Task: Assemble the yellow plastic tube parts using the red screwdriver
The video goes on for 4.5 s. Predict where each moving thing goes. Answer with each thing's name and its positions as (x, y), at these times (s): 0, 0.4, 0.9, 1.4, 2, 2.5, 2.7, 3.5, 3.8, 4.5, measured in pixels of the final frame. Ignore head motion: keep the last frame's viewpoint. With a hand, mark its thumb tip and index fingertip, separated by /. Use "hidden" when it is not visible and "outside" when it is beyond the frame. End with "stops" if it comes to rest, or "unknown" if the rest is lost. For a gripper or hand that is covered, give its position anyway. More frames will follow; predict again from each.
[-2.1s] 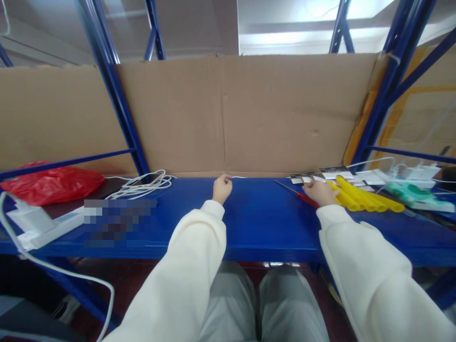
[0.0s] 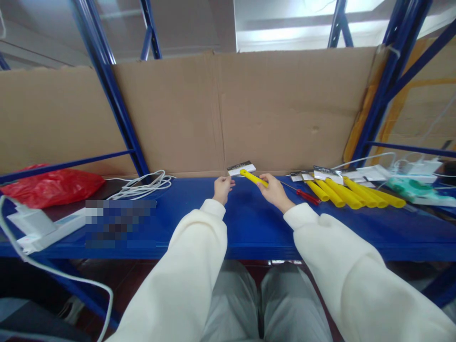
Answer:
yellow T-shaped plastic tool: (254, 179) (253, 182) (257, 180) (252, 186) (227, 174) (229, 184) (229, 184) (233, 185) (235, 186) (237, 186)
black and white packaging card: (241, 168) (241, 174) (251, 170) (247, 175) (247, 179) (258, 187) (261, 190) (257, 184) (261, 178) (261, 176)
left hand: (232, 175)/(231, 178) (231, 179)/(229, 177) (250, 179)/(247, 175) (239, 174)/(245, 175) (221, 164)/(237, 170) (231, 179)/(229, 175) (231, 178)/(228, 176) (236, 178)/(232, 177) (237, 179)/(233, 177) (237, 181)/(236, 178)
right hand: (258, 184)/(256, 179) (256, 186)/(255, 183) (257, 183)/(258, 179) (264, 173)/(264, 174) (257, 178)/(256, 179) (268, 183)/(270, 170) (271, 186)/(268, 177) (263, 186)/(259, 184) (262, 182)/(261, 181) (266, 176)/(263, 176)

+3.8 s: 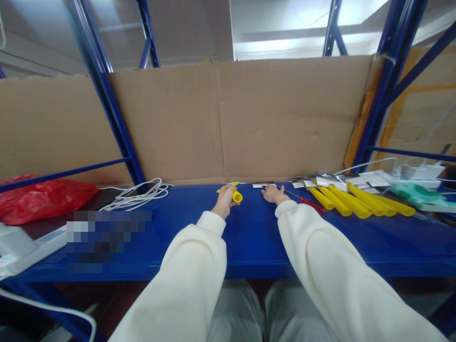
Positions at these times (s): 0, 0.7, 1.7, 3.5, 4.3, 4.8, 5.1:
yellow T-shaped plastic tool: (235, 194) (237, 195) (237, 191) hidden (234, 205) stops
red screwdriver: (304, 200) hidden (293, 196) (288, 192) stops
right hand: (263, 189)/(262, 188) (268, 183)/(264, 183) (291, 200)/(293, 196) (287, 196)/(287, 194) stops

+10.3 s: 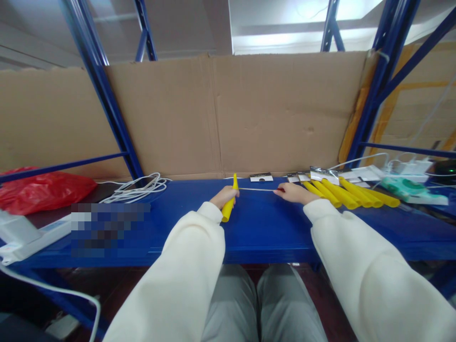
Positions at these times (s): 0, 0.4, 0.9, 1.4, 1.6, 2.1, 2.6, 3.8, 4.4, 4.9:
yellow T-shaped plastic tool: (231, 200) (231, 200) (231, 200) (231, 201) (231, 200) (232, 201) (231, 201) (238, 202) stops
left hand: (238, 196)/(240, 194) (238, 196)/(240, 194) (238, 196)/(240, 194) (238, 196)/(241, 194) (238, 196)/(240, 194) (238, 196)/(241, 194) (239, 197)/(242, 194) (245, 197)/(249, 193) (247, 198)/(252, 193) (248, 199)/(252, 196)
right hand: (274, 191)/(278, 192) (275, 193)/(277, 190) (275, 194)/(276, 192) (275, 195)/(277, 192) (275, 192)/(277, 195) (274, 192)/(277, 194) (275, 194)/(275, 191) (250, 187)/(248, 189) (251, 186)/(251, 188) (256, 188)/(251, 190)

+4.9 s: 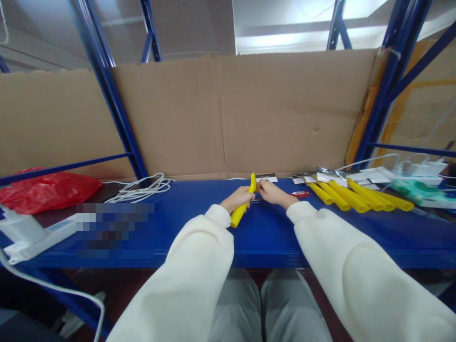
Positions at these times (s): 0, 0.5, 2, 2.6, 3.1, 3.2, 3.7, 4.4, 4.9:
yellow T-shaped plastic tool: (244, 203) (241, 205) (243, 204) (249, 194) (242, 191) (241, 191) (231, 193) (232, 194) (233, 196)
left hand: (252, 200)/(257, 197) (249, 198)/(252, 194) (251, 199)/(253, 194) (257, 188)/(258, 186) unknown
right hand: (260, 189)/(255, 191) (278, 188)/(276, 187) (275, 190)/(268, 185) (285, 184)/(276, 179) (280, 187)/(271, 185) (279, 188)/(270, 186) (275, 187)/(267, 182) (272, 186)/(262, 182) (283, 187)/(276, 182)

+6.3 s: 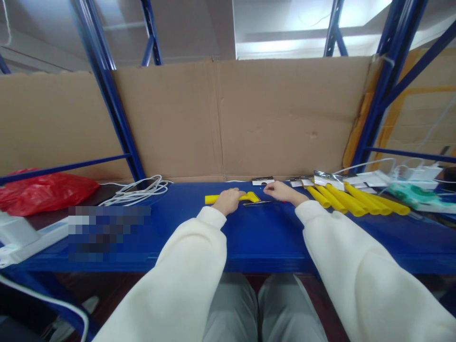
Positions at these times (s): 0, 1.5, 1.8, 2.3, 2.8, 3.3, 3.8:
yellow T-shaped plastic tool: (240, 198) (225, 187) (228, 202) (230, 202) stops
red screwdriver: (266, 201) (280, 184) stops
left hand: (237, 199)/(246, 194) (228, 186)/(225, 171) (235, 197)/(232, 184) (239, 197)/(236, 184) stops
right hand: (265, 191)/(262, 195) (281, 185)/(281, 184) stops

